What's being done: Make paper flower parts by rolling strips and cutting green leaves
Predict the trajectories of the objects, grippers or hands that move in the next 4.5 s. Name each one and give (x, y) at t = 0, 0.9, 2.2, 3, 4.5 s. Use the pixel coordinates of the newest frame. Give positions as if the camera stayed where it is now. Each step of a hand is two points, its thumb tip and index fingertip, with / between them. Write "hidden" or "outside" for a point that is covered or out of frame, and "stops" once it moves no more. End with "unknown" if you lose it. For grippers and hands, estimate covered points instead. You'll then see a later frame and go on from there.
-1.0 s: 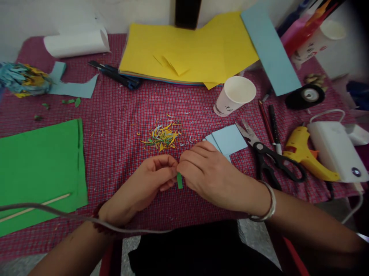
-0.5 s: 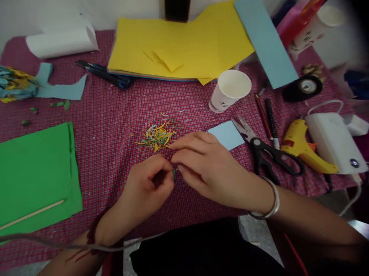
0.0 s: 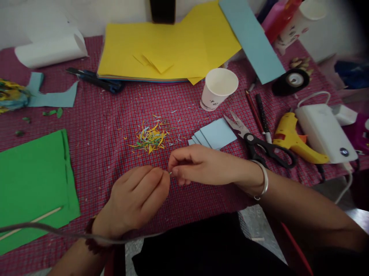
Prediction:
small green paper strip: (170, 174) (168, 171) (163, 176) (166, 181) hidden
left hand: (162, 185)/(169, 182) (164, 170)/(165, 176) (161, 167)/(160, 183) (165, 174)/(159, 191) (167, 179)/(165, 186)

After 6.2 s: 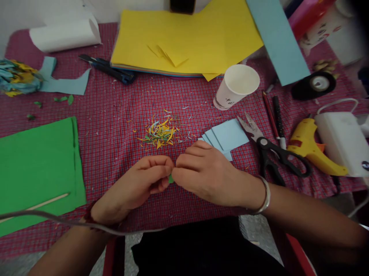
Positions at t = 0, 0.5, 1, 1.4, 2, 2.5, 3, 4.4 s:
small green paper strip: (171, 179) (174, 177) (175, 177) (174, 173) (179, 172) (176, 175) (175, 173) (171, 177)
right hand: (176, 173)/(176, 180) (182, 171)/(180, 176) (178, 171)/(179, 177) (178, 169)/(179, 171) (184, 168)/(184, 172) (182, 168)/(182, 174) (182, 169)/(180, 175) (181, 173)/(179, 183)

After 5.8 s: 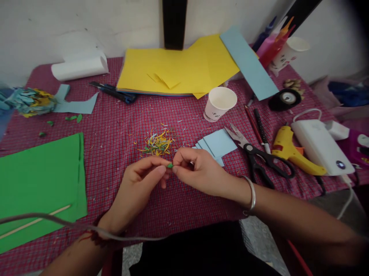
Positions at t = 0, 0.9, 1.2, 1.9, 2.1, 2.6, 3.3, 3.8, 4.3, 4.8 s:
small green paper strip: (170, 166) (171, 178) (172, 183) (172, 177) (173, 179) (171, 178) (169, 177) (11, 143) hidden hidden
small thin white rod: hidden hidden hidden (189, 167) (189, 166) (189, 167) (184, 160) (191, 147) (195, 148) hidden
left hand: (166, 168)/(172, 166) (175, 184)/(171, 170) (173, 182)/(169, 178) (172, 184)/(179, 173) (172, 181)/(182, 178) (174, 184)/(176, 173) (173, 173)/(172, 181) (34, 143)/(16, 144) outside (170, 169)/(169, 168)
right hand: (175, 169)/(178, 173) (179, 180)/(181, 183) (178, 183)/(180, 186) (180, 179)/(179, 180) (179, 180)/(178, 181) (178, 181)/(179, 180) (169, 181)/(174, 184) (176, 162)/(172, 160) (174, 160)/(172, 160) (196, 128)/(188, 131)

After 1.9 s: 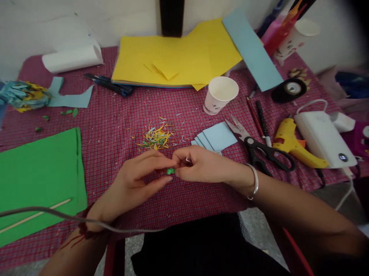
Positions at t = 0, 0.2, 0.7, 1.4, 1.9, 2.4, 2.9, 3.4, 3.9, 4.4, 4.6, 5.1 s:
small green paper strip: (171, 171) (172, 173) (170, 172) (167, 171) (5, 137) hidden hidden hidden hidden hidden hidden hidden
small thin white rod: (188, 161) (188, 160) (188, 161) (182, 150) (190, 136) (195, 139) hidden hidden hidden hidden (253, 96) (250, 101)
left hand: (170, 177)/(177, 167) (170, 175)/(181, 172) (173, 177)/(175, 167) (171, 167)/(170, 174) (28, 137)/(10, 138) outside (168, 163)/(167, 162) (133, 128)/(138, 131) (129, 131)/(132, 119) (133, 130)/(133, 121) (143, 135)/(144, 126) (37, 214)/(47, 198)
right hand: (179, 173)/(178, 174) (178, 174)/(177, 175) (176, 175)/(177, 174) (168, 175)/(173, 178) (174, 156)/(171, 154) (172, 154)/(171, 154) (195, 121)/(187, 124) (243, 95)/(230, 91) outside (265, 64)/(267, 56) (272, 89)/(266, 71) (216, 195)/(203, 193)

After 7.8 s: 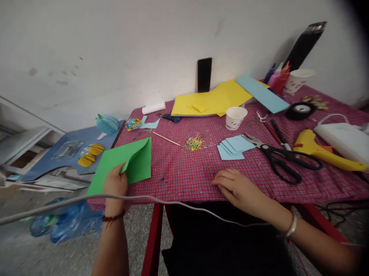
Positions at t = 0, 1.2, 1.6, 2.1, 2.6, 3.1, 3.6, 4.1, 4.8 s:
large green paper sheet: (122, 159) (156, 183) (157, 176) stops
left hand: (124, 170)/(126, 163) (138, 206)/(150, 197) (149, 208)/(153, 196) (148, 199)/(146, 207) (148, 205)/(148, 208) (149, 207)/(148, 214) (149, 206)/(148, 210) stops
right hand: (219, 185)/(212, 187) (202, 183)/(199, 186) (198, 179)/(197, 183) (194, 176)/(197, 179) (195, 178)/(197, 180) (196, 179)/(198, 181) (194, 178)/(196, 183) (195, 187)/(196, 190) (195, 186)/(200, 189)

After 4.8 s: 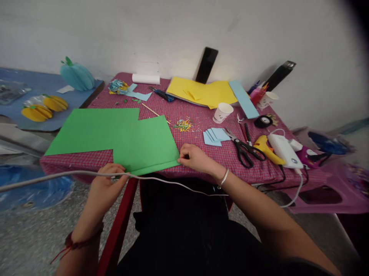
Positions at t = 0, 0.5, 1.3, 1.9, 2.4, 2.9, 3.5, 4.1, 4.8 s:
large green paper sheet: (144, 143) (144, 144) (143, 145) (141, 127) (134, 129) (136, 131) (129, 129) (142, 133) (192, 71)
left hand: (128, 174)/(125, 177) (129, 174)/(126, 179) (127, 175)/(122, 175) (118, 141)/(113, 135) (103, 145)/(104, 142) (156, 151)/(161, 147) (82, 156)/(81, 154) (151, 144)/(158, 142) unknown
right hand: (179, 160)/(183, 163) (179, 160)/(183, 163) (173, 170)/(175, 171) (175, 147)/(176, 148) (172, 141)/(172, 143) (165, 149)/(166, 151) (172, 151)/(171, 155) (173, 151)/(171, 154) (214, 90)/(200, 95)

